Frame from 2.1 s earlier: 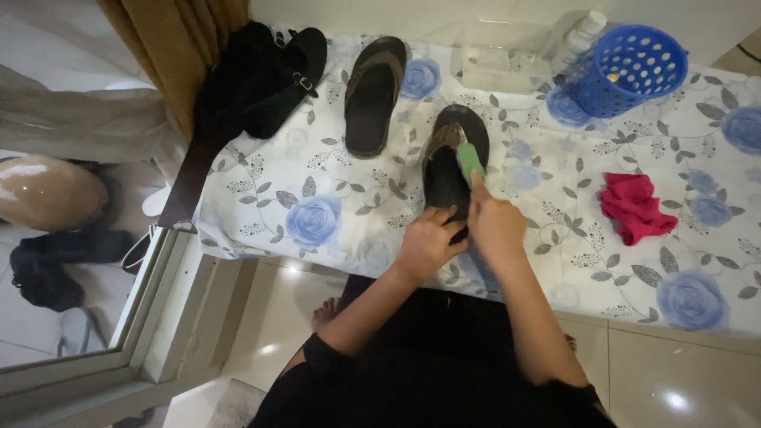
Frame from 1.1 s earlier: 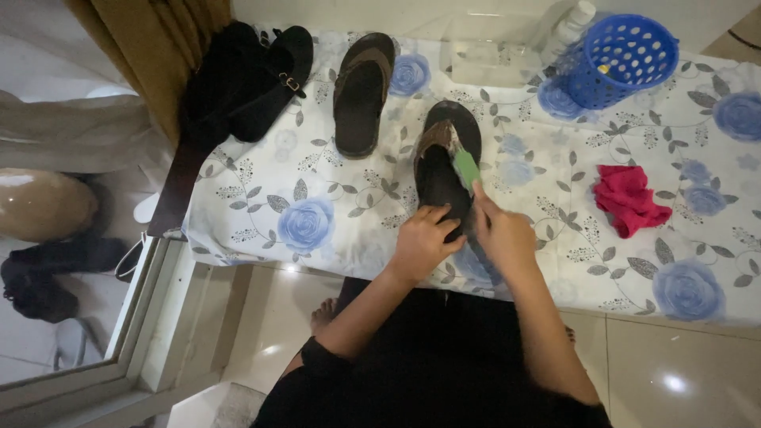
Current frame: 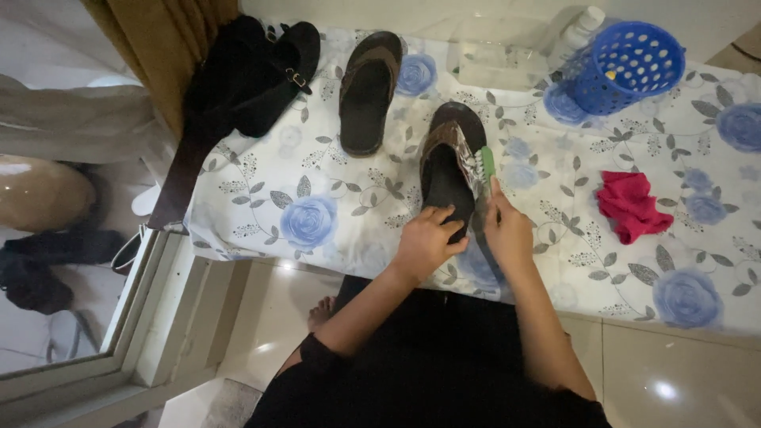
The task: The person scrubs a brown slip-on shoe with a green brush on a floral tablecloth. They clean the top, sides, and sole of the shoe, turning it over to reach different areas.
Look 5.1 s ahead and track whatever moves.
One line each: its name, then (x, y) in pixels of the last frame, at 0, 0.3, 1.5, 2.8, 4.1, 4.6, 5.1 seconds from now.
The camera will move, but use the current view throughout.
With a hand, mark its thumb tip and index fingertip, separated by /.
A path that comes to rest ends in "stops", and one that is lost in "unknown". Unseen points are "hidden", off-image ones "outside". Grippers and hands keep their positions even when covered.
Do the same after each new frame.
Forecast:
green scrub brush: (489, 170) (483, 213) (480, 195) (469, 171) (460, 154) (456, 143) (473, 167)
right hand: (493, 208)/(488, 184) (479, 253)/(482, 223) (475, 237)/(477, 203) (473, 207)/(472, 182) (461, 189)/(455, 186) (451, 174)/(450, 181) (473, 200)/(469, 186)

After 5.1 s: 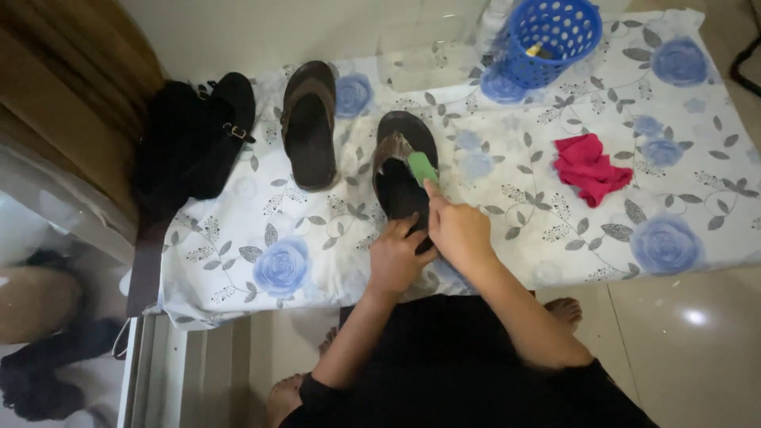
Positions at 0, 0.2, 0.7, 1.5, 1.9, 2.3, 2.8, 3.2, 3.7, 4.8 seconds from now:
brown flip-flop sandal: (404, 181) (407, 177) (409, 184) (498, 206) (498, 211) stops
green scrub brush: (424, 174) (426, 166) (432, 166) (535, 209) (527, 200) (515, 176) (512, 176) (508, 179) (497, 175) (505, 155)
left hand: (436, 243)/(426, 234) (438, 242)/(427, 233) (383, 173)/(379, 170) (468, 191)/(469, 168) (472, 192)/(475, 178) (468, 194)/(474, 180) (467, 193)/(472, 182) (468, 193)/(472, 182) (467, 193)/(473, 179) (470, 193)/(469, 191)
right hand: (431, 207)/(426, 193) (434, 199)/(428, 175) (440, 199)/(436, 177) (543, 245)/(537, 241) (531, 241)/(526, 234) (523, 214)/(517, 191) (518, 213)/(513, 193) (512, 216)/(508, 199) (502, 208)/(499, 198) (506, 188)/(504, 170)

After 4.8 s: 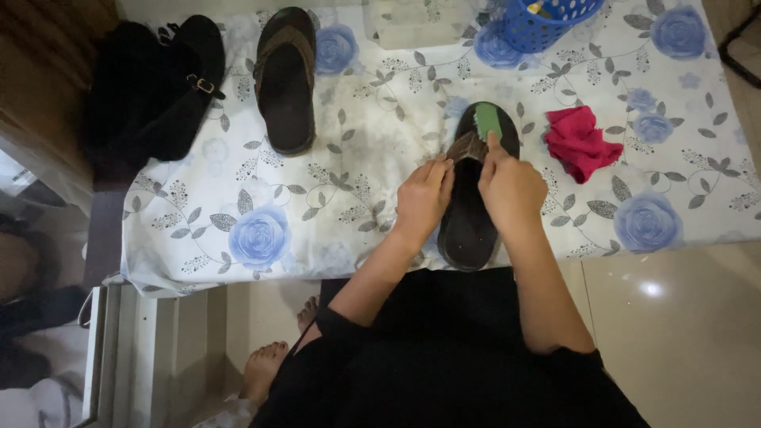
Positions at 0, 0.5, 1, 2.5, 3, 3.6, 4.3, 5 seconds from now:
brown flip-flop sandal: (476, 185) (477, 186) (477, 188) (474, 189) (462, 188) (456, 182) stops
green scrub brush: (489, 127) (485, 124) (491, 128) (492, 137) (483, 168) (478, 170) (473, 166) (476, 161)
left hand: (452, 167)/(450, 166) (450, 165)/(447, 166) (450, 167)/(448, 164) (450, 168)/(449, 167) (437, 163)/(435, 166) (425, 164)/(425, 168) stops
right hand: (488, 162)/(487, 143) (491, 149)/(483, 140) (496, 155)/(493, 158) (498, 166)/(496, 148) (490, 206)/(485, 182) (497, 204)/(483, 181) (484, 201)/(478, 184) (487, 196)/(481, 181)

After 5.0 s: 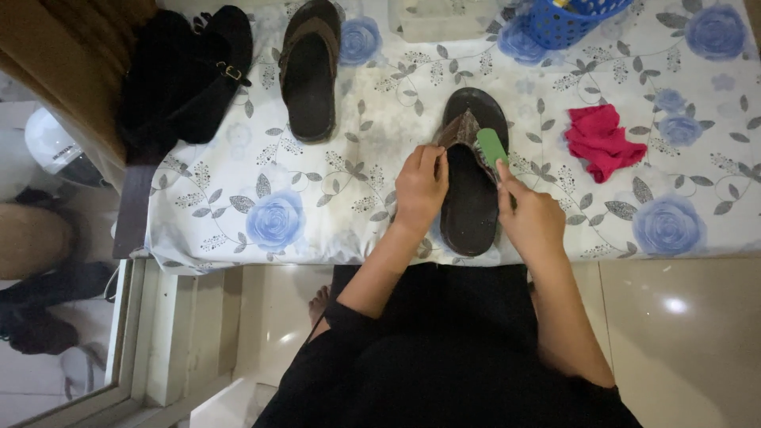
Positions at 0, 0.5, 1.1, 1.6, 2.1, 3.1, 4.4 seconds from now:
green scrub brush: (493, 153) (498, 158) (494, 163) (490, 166) (493, 160) (500, 155) (493, 174)
right hand: (502, 188)/(498, 174) (509, 194)/(503, 173) (502, 200)/(496, 177) (501, 201)/(492, 178) (502, 192)/(496, 190) (507, 187)/(500, 187) (506, 213)/(498, 189)

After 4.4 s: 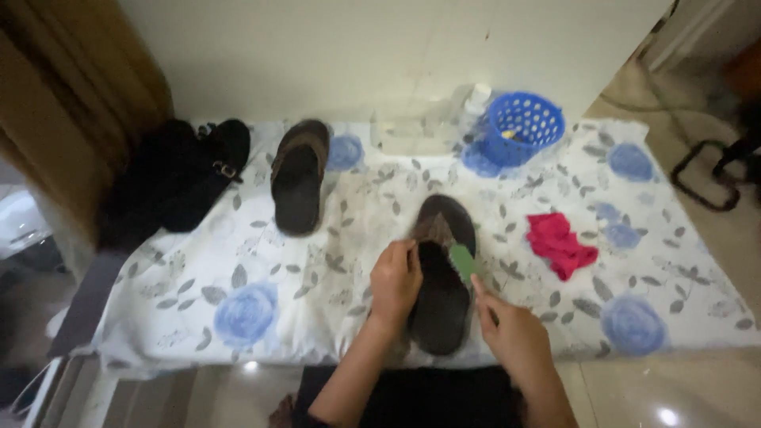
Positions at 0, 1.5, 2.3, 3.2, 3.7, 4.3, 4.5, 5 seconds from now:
brown flip-flop sandal: (442, 275) (400, 261) stops
green scrub brush: (465, 269) (419, 249) (422, 266) (413, 252) (425, 258) (436, 258) stops
left hand: (412, 246)/(412, 248) (370, 240)/(369, 242) stops
right hand: (480, 306)/(470, 283) (425, 284)/(422, 268) (436, 304)/(426, 278) (421, 286)/(414, 261) (434, 300)/(427, 274) (442, 299)/(441, 267) (439, 312)/(437, 277) (436, 301)/(440, 267)

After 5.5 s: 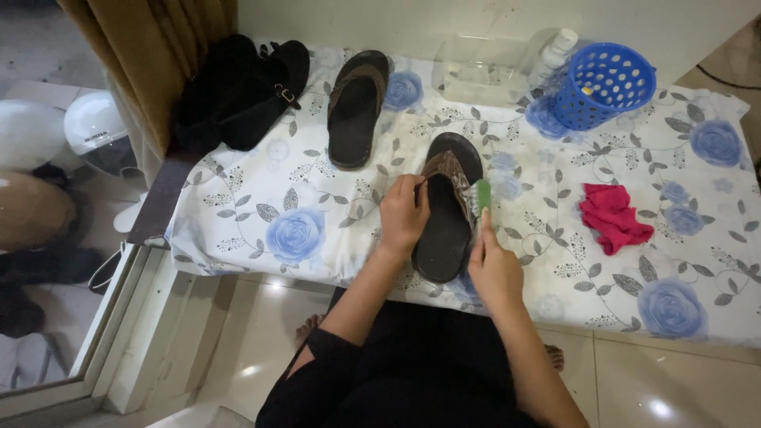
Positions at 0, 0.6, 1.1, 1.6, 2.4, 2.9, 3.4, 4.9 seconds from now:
green scrub brush: (483, 201) (473, 212) (467, 207) (471, 203) (454, 167) (444, 161) (449, 158) (459, 159)
right hand: (478, 243)/(482, 211) (474, 258)/(476, 225) (469, 248)/(469, 220) (473, 240)/(469, 230) (449, 203)/(451, 176) (446, 191)/(445, 170) (446, 188)/(445, 166) (458, 182)/(459, 175)

